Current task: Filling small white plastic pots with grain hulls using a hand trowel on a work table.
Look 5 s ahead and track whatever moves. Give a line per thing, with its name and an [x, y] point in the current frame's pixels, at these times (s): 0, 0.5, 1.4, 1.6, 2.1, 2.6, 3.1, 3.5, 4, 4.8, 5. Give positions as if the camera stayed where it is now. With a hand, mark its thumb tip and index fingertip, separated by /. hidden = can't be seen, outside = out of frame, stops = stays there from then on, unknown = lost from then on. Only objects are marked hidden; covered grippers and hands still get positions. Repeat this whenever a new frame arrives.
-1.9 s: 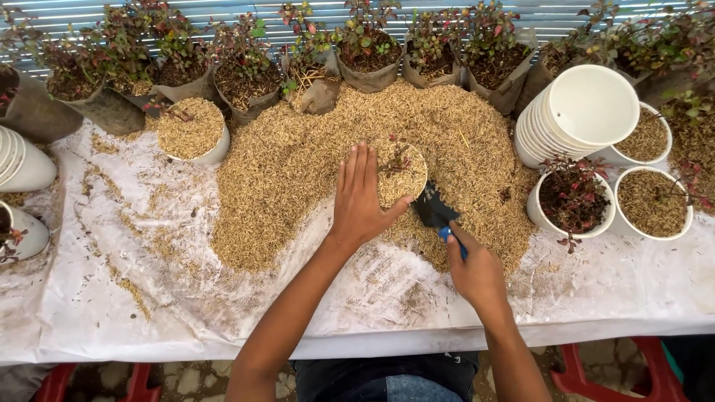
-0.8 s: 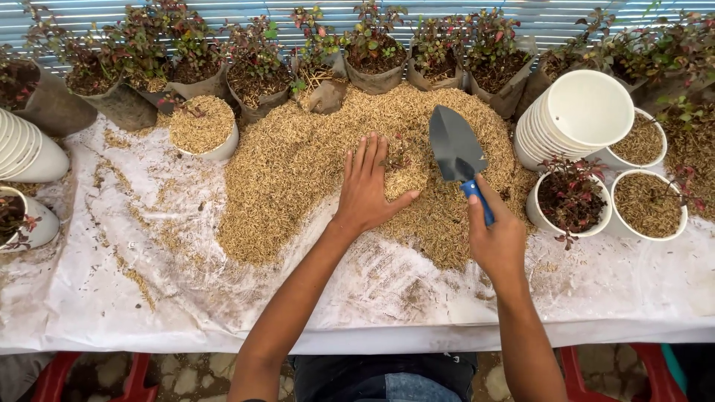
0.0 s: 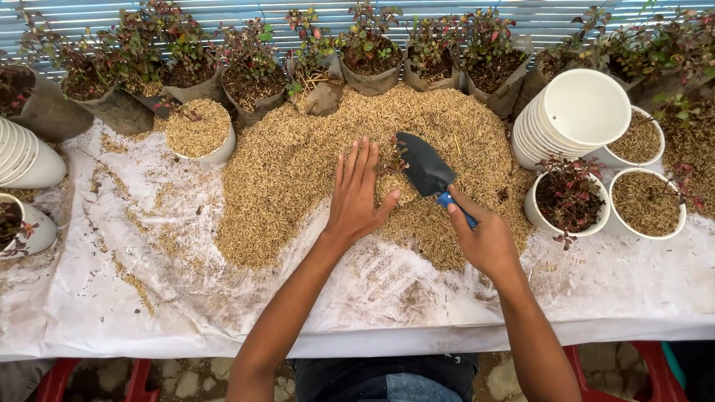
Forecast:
hand trowel with blue handle: [431, 176] [426, 161] [421, 229] [408, 229] [432, 225] [446, 174] [426, 154] [426, 152] [448, 194] [423, 212] [423, 211]
white pot with hulls and seedling: [392, 174] [392, 174] [392, 174] [392, 174] [392, 174] [392, 174] [392, 174] [384, 170] [385, 170] [243, 183] [177, 203]
left hand: [400, 189]/[378, 143] [390, 189]/[371, 150] [359, 193]/[349, 173] [357, 187]/[351, 172] [384, 190]/[371, 158] [375, 191]/[359, 190] [352, 167]/[348, 164] [367, 183]/[351, 176] [377, 188]/[356, 179] [235, 211]/[215, 179] [167, 234]/[151, 213]
right hand: [453, 212]/[451, 194] [449, 195]/[444, 177] [442, 273]/[444, 245] [432, 271]/[432, 244] [453, 269]/[454, 242] [467, 207]/[465, 191] [454, 179]/[453, 169] [453, 178]/[453, 167] [467, 223]/[470, 215] [439, 237]/[446, 229] [437, 238]/[442, 230]

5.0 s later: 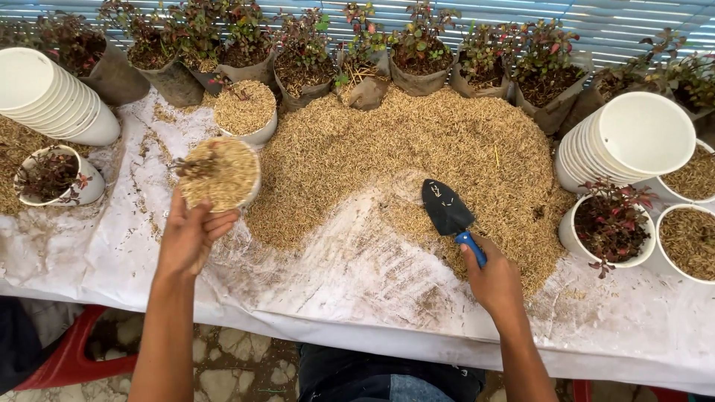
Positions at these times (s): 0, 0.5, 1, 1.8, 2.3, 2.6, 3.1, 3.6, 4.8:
hand trowel with blue handle: [452, 218] [452, 216] [449, 216] [449, 217] [382, 245] [307, 264] [445, 182] [307, 263] [421, 207]
left hand: [205, 204]/[193, 183] [199, 201]/[182, 186] [215, 192]/[199, 174] [279, 207]/[278, 205] [359, 164]/[351, 171] [334, 147]/[341, 156] [333, 154]/[348, 155] [321, 149]/[338, 148] [352, 172]/[361, 198]
right hand: [463, 247]/[470, 240] [463, 248]/[469, 239] [459, 245]/[465, 238] [458, 248]/[465, 245] [395, 280]/[400, 274] [325, 287]/[327, 283] [461, 208]/[456, 215] [324, 280]/[328, 278] [436, 234]/[435, 236]

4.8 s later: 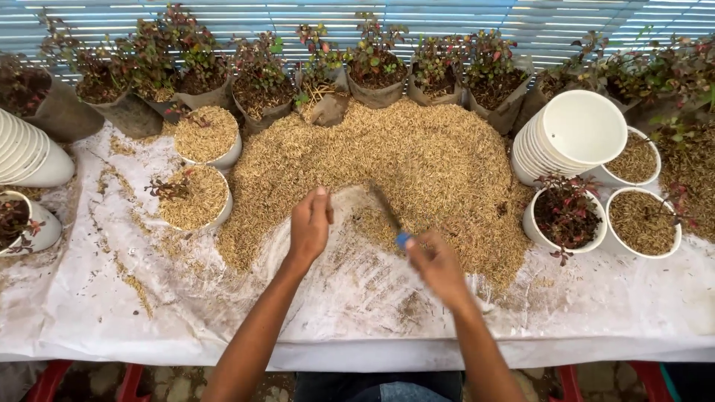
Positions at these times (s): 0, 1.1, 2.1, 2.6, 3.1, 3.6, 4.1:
hand trowel with blue handle: [392, 220] [457, 188] [405, 261] [429, 207] [446, 190] [384, 229] [424, 194]
left hand: [321, 193]/[333, 216] [354, 183]/[361, 205] [323, 198]/[336, 213] [336, 195]/[344, 213] [333, 194]/[348, 216] [316, 197]/[339, 213] [317, 196]/[344, 212]
right hand: [409, 244]/[409, 246] [477, 214]/[475, 222] [422, 287]/[424, 297] [450, 233]/[448, 235] [466, 214]/[460, 222] [403, 253]/[405, 253] [445, 218]/[440, 220]

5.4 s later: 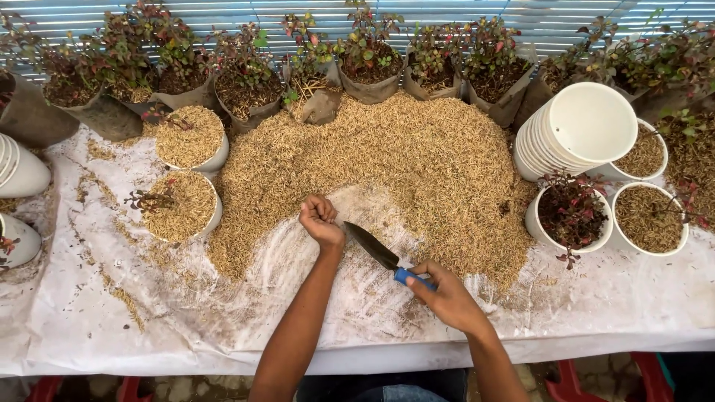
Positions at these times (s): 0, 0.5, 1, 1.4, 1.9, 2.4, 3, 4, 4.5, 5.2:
hand trowel with blue handle: [384, 257] [433, 211] [403, 281] [416, 218] [424, 222] stops
white plastic pot: [593, 123] [593, 123] [593, 123] [593, 123] [593, 123] [593, 123] [591, 122] [598, 113] [497, 159] [377, 196]
left hand: [303, 207]/[321, 215] [310, 200]/[336, 214] [312, 200]/[334, 212] [324, 191]/[344, 210] [334, 189]/[350, 210] [363, 193]/[362, 215] [361, 193]/[362, 212] [362, 191]/[364, 209] [361, 192]/[364, 208] [377, 219]/[348, 176]
right hand: [409, 282]/[409, 283] [451, 246]/[447, 251] [432, 310]/[427, 309] [428, 250]/[432, 246] [432, 244]/[437, 240] [426, 242]/[433, 236] [544, 157]/[565, 144] [547, 143]/[576, 158] [491, 209]/[492, 202] [392, 232]/[390, 211]

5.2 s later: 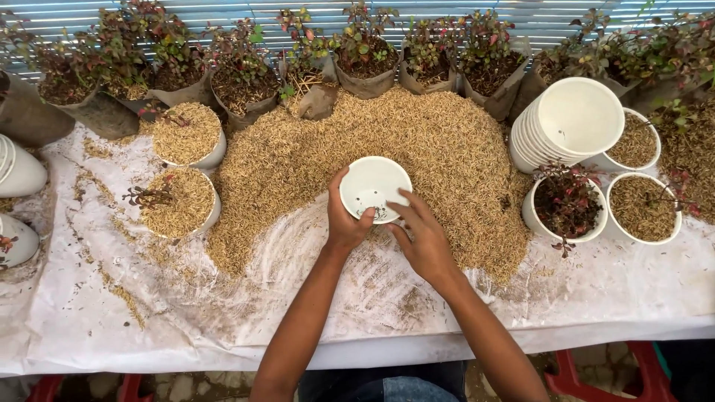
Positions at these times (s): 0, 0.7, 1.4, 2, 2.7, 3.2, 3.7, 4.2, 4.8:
hand trowel with blue handle: [424, 218] [422, 218] [430, 208] [440, 220] [421, 169] [400, 243] [414, 217] [442, 188] [456, 189]
white plastic pot: [375, 190] [380, 174] [379, 170] [378, 170] [377, 171] [348, 164] [355, 167] [379, 172] [380, 171]
left hand: [376, 212]/[347, 170] [389, 208]/[344, 159] [393, 205]/[343, 154] [391, 204]/[342, 155] [393, 206]/[342, 154] [369, 193]/[306, 163] [371, 198]/[311, 161] [386, 210]/[344, 159] [385, 207]/[343, 158]
right hand: [391, 225]/[388, 204] [427, 244]/[441, 227] [445, 236]/[443, 231] [452, 261]/[461, 242] [437, 209]/[439, 191] [417, 280]/[415, 262] [422, 251]/[426, 233] [456, 231]/[460, 208] [461, 236]/[468, 211]

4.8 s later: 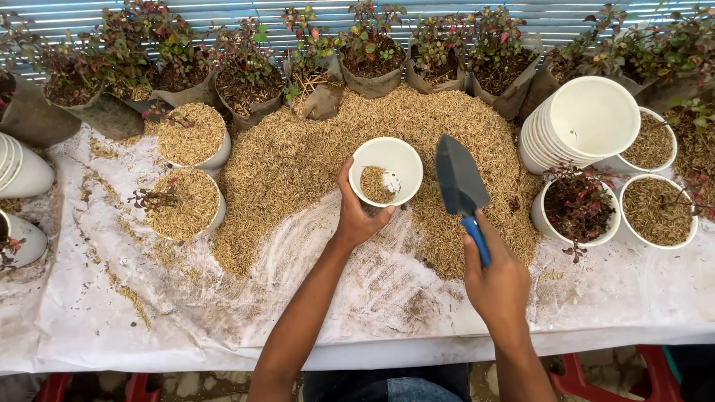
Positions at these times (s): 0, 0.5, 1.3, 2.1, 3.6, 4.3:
hand trowel with blue handle: [464, 192] [417, 227] [456, 189] [433, 147] [435, 171] [436, 169]
white plastic pot: [385, 172] [351, 167] [379, 174] [391, 171] stops
left hand: [390, 210]/[347, 159] [366, 198]/[306, 168] [387, 209]/[341, 161] [393, 209]/[353, 155] stops
right hand: [468, 240]/[476, 215] [433, 262]/[431, 246] [469, 229]/[474, 209] [446, 192]/[448, 167] [417, 180]/[414, 176] [418, 176]/[420, 169]

